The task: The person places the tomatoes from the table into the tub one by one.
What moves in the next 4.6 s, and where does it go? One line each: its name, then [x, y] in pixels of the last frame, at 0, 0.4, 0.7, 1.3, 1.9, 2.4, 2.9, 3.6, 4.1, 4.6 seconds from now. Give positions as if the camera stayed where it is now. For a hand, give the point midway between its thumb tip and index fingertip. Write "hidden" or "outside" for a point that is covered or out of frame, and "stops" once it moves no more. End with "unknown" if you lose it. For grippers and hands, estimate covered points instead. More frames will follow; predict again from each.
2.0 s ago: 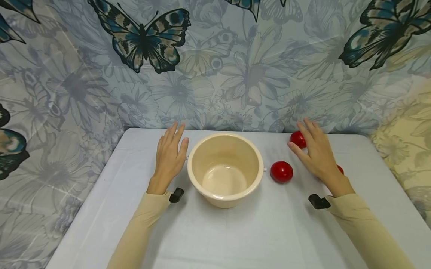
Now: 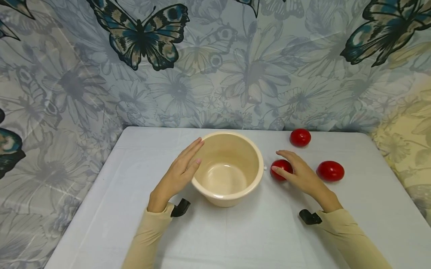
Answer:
red tomato: [281, 170] [281, 170] [282, 170] [282, 170] [282, 168] [282, 165] [286, 158] [280, 154] [274, 151] [262, 151]
right hand: [281, 161] [282, 163] [281, 166] [282, 168] [282, 165] [283, 162] [286, 156] [280, 154] [273, 151] [262, 151]

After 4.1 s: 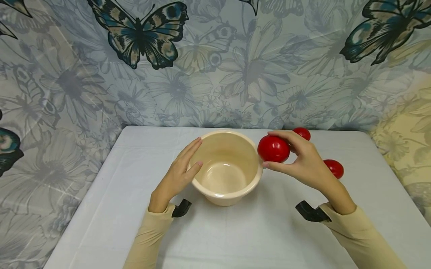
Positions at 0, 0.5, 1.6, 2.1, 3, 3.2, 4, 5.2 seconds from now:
red tomato: [273, 149] [262, 150] [240, 156] [233, 161] [223, 167] [220, 168] [215, 172] [213, 181]
right hand: [272, 149] [261, 150] [237, 158] [231, 164] [222, 170] [219, 171] [215, 176] [217, 184]

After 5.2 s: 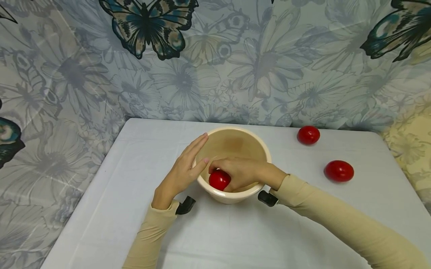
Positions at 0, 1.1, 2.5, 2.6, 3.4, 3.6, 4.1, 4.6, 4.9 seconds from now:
right hand: [223, 183] [220, 178] [247, 149] [249, 148] [276, 144] [282, 143] [292, 145] [300, 144] [305, 146]

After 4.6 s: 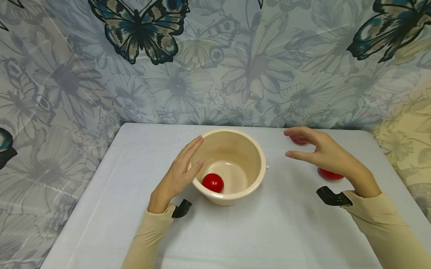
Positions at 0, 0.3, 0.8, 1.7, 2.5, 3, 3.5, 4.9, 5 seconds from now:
right hand: [293, 144] [297, 146] [304, 147] [314, 158] [322, 166] [327, 166] [331, 166] [328, 166] [327, 165]

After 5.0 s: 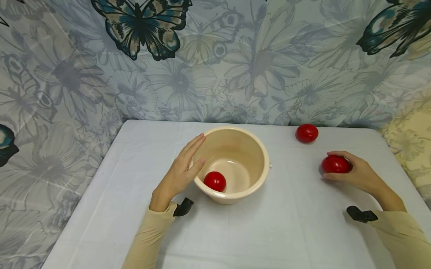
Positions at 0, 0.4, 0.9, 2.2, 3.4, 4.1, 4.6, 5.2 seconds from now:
red tomato: [335, 166] [332, 162] [326, 159] [313, 149] [300, 141] [288, 138] [277, 137] [262, 141]
right hand: [333, 164] [330, 161] [325, 158] [311, 150] [299, 142] [287, 139] [275, 140] [260, 144]

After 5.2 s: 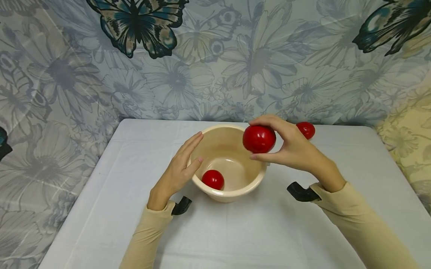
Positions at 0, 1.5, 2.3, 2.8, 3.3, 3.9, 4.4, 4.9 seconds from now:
red tomato: [259, 139] [234, 156] [230, 164] [230, 169] [230, 174] [231, 177] [233, 183] [233, 183]
right hand: [257, 142] [233, 159] [228, 168] [230, 173] [234, 178] [236, 181] [232, 180] [228, 176]

